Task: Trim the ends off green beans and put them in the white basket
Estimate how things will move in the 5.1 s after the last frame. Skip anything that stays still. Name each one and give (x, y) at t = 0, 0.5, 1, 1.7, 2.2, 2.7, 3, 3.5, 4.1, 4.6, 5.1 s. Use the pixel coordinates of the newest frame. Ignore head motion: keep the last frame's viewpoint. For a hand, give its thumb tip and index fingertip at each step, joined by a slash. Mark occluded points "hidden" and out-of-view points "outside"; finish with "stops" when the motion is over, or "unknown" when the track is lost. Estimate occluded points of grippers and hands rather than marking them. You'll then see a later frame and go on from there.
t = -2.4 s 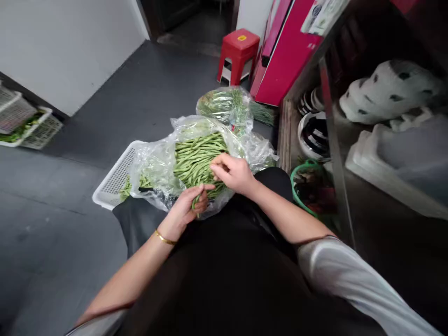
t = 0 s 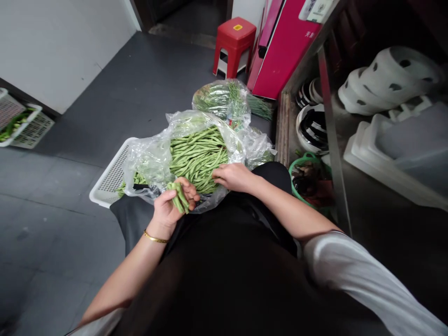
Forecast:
bunch of snapped green beans: (179, 197) (194, 196) (197, 197) (199, 194) (203, 211) (176, 199) (198, 202) (193, 195) (204, 206) (199, 198) (185, 206)
long green bean: hidden (203, 181) (197, 172) (208, 196) hidden hidden hidden hidden hidden hidden hidden
long green bean: hidden hidden hidden hidden hidden hidden (214, 166) (182, 180) (211, 181) (210, 190) hidden
left hand: (180, 192)/(187, 187) (205, 184)/(207, 183) (212, 192)/(209, 192) (210, 191)/(201, 189) (215, 212)/(210, 206) (183, 193)/(181, 190) (205, 187)/(210, 189) (204, 185)/(204, 185) (217, 211)/(213, 211) (211, 197)/(204, 191) (191, 212)/(200, 200)
right hand: (217, 182)/(218, 181) (214, 172)/(213, 173) (223, 176)/(223, 185) (206, 205)/(213, 202) (218, 201)/(223, 216) (205, 179)/(204, 179) (217, 165)/(217, 164) (215, 187)/(218, 195) (209, 189)/(219, 192) (209, 200)/(216, 194) (225, 221)/(237, 219)

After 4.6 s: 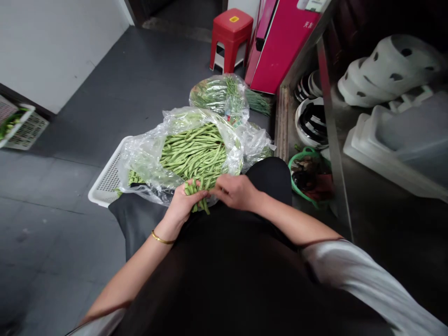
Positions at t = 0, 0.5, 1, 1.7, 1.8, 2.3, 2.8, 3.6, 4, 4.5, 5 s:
bunch of snapped green beans: (197, 195) (183, 203) (185, 201) (190, 189) (191, 194) (188, 188) (194, 194) (190, 195) (200, 197) (137, 198) hidden
long green bean: hidden hidden hidden (184, 171) (187, 174) (187, 176) (212, 210) (219, 185) hidden hidden hidden
left hand: (210, 193)/(202, 188) (189, 209)/(198, 197) (196, 199)/(197, 194) (201, 180)/(196, 177) (204, 183)/(201, 182) (202, 183)/(195, 176) (205, 189)/(199, 184) (206, 194)/(203, 185) (212, 198)/(206, 191) (149, 200)/(144, 186) (101, 152)/(124, 150)
right hand: (208, 196)/(214, 190) (224, 217)/(236, 215) (205, 158)/(207, 156) (213, 199)/(222, 202) (211, 207)/(219, 208) (226, 162)/(227, 170) (207, 190)/(208, 190) (212, 201)/(224, 207) (209, 200)/(219, 197) (222, 206)/(229, 209) (210, 169)/(211, 170)

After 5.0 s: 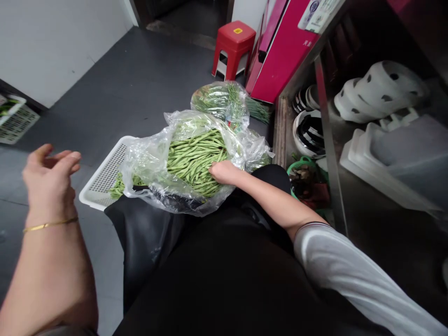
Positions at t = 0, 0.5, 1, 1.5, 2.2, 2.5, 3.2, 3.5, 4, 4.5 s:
bunch of snapped green beans: hidden (204, 179) (217, 197) (209, 197) (208, 209) (182, 206) (203, 197) (183, 200) (197, 192) (206, 195)
long green bean: hidden hidden hidden hidden hidden hidden hidden hidden (192, 163) (195, 176)
left hand: (109, 153)/(132, 151) (211, 179)/(214, 180) (222, 201)/(225, 201) (210, 187)/(208, 191) (218, 214)/(213, 217) (190, 196)/(191, 203) (210, 180)/(211, 189) (196, 188)/(194, 193) (211, 180)/(209, 183) (213, 179)/(213, 177)
right hand: (213, 173)/(214, 174) (224, 200)/(224, 203) (217, 188)/(218, 191) (208, 211)/(212, 203) (217, 208)/(228, 214) (223, 226)/(231, 221) (215, 188)/(217, 189) (221, 177)/(219, 175) (213, 185)/(216, 188) (240, 171)/(235, 184)

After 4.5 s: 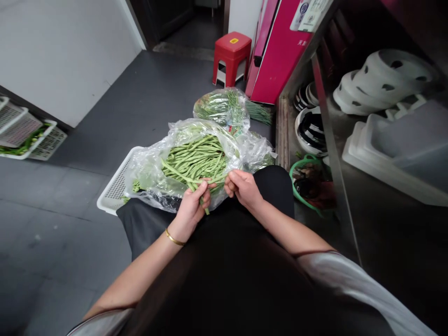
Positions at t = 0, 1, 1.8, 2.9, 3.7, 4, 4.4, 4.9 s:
bunch of snapped green beans: (201, 197) (186, 202) (196, 197) (181, 197) (202, 198) (195, 205) (196, 204) (200, 208)
long green bean: (189, 179) (224, 168) hidden hidden hidden hidden hidden hidden
long green bean: hidden hidden hidden hidden hidden (206, 188) (212, 173) (221, 176)
left hand: (206, 182)/(208, 180) (185, 187)/(190, 196) (209, 194)/(205, 194) (199, 191)/(196, 190) (211, 197)/(212, 193) (205, 193)/(207, 197) (212, 200)/(210, 195) (213, 203)/(212, 202)
right hand: (231, 173)/(228, 185) (218, 168)/(219, 174) (203, 214)/(210, 213) (217, 169)/(215, 169) (212, 194)/(218, 196) (207, 206)/(216, 206) (216, 204)/(219, 198) (212, 186)/(216, 188)

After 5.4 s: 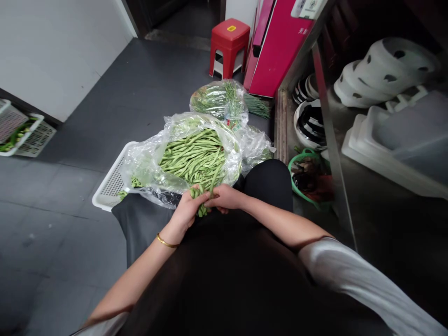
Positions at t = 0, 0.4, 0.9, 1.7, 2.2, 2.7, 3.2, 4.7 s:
bunch of snapped green beans: (199, 200) (200, 204) (200, 204) (188, 200) (190, 199) (198, 198) (198, 206) (199, 206)
long green bean: hidden hidden hidden hidden hidden (215, 171) (211, 236) hidden
left hand: (211, 192)/(206, 193) (212, 196)/(209, 196) (207, 194)/(203, 194) (199, 199)/(198, 192) (203, 187)/(204, 188) (212, 193)/(212, 190) (206, 195)/(202, 196) (212, 198)/(207, 199)
right hand: (204, 204)/(210, 208) (215, 180)/(220, 183) (209, 197)/(207, 197) (218, 202)/(225, 202) (206, 165)/(208, 166) (225, 213)/(226, 211) (204, 205)/(208, 206) (215, 202)/(217, 199)

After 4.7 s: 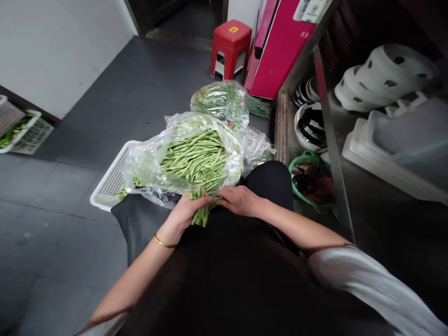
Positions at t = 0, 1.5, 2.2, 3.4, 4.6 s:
bunch of snapped green beans: (201, 206) (197, 197) (199, 210) (200, 210) (203, 209)
long green bean: hidden (204, 167) (221, 173) (219, 184) hidden
left hand: (214, 199)/(209, 200) (206, 191)/(199, 180) (210, 204)/(210, 198) (215, 205)/(210, 197) (216, 210)/(212, 194)
right hand: (217, 203)/(218, 199) (217, 198)/(220, 207) (219, 173)/(220, 174) (212, 198)/(216, 197) (220, 203)/(219, 202)

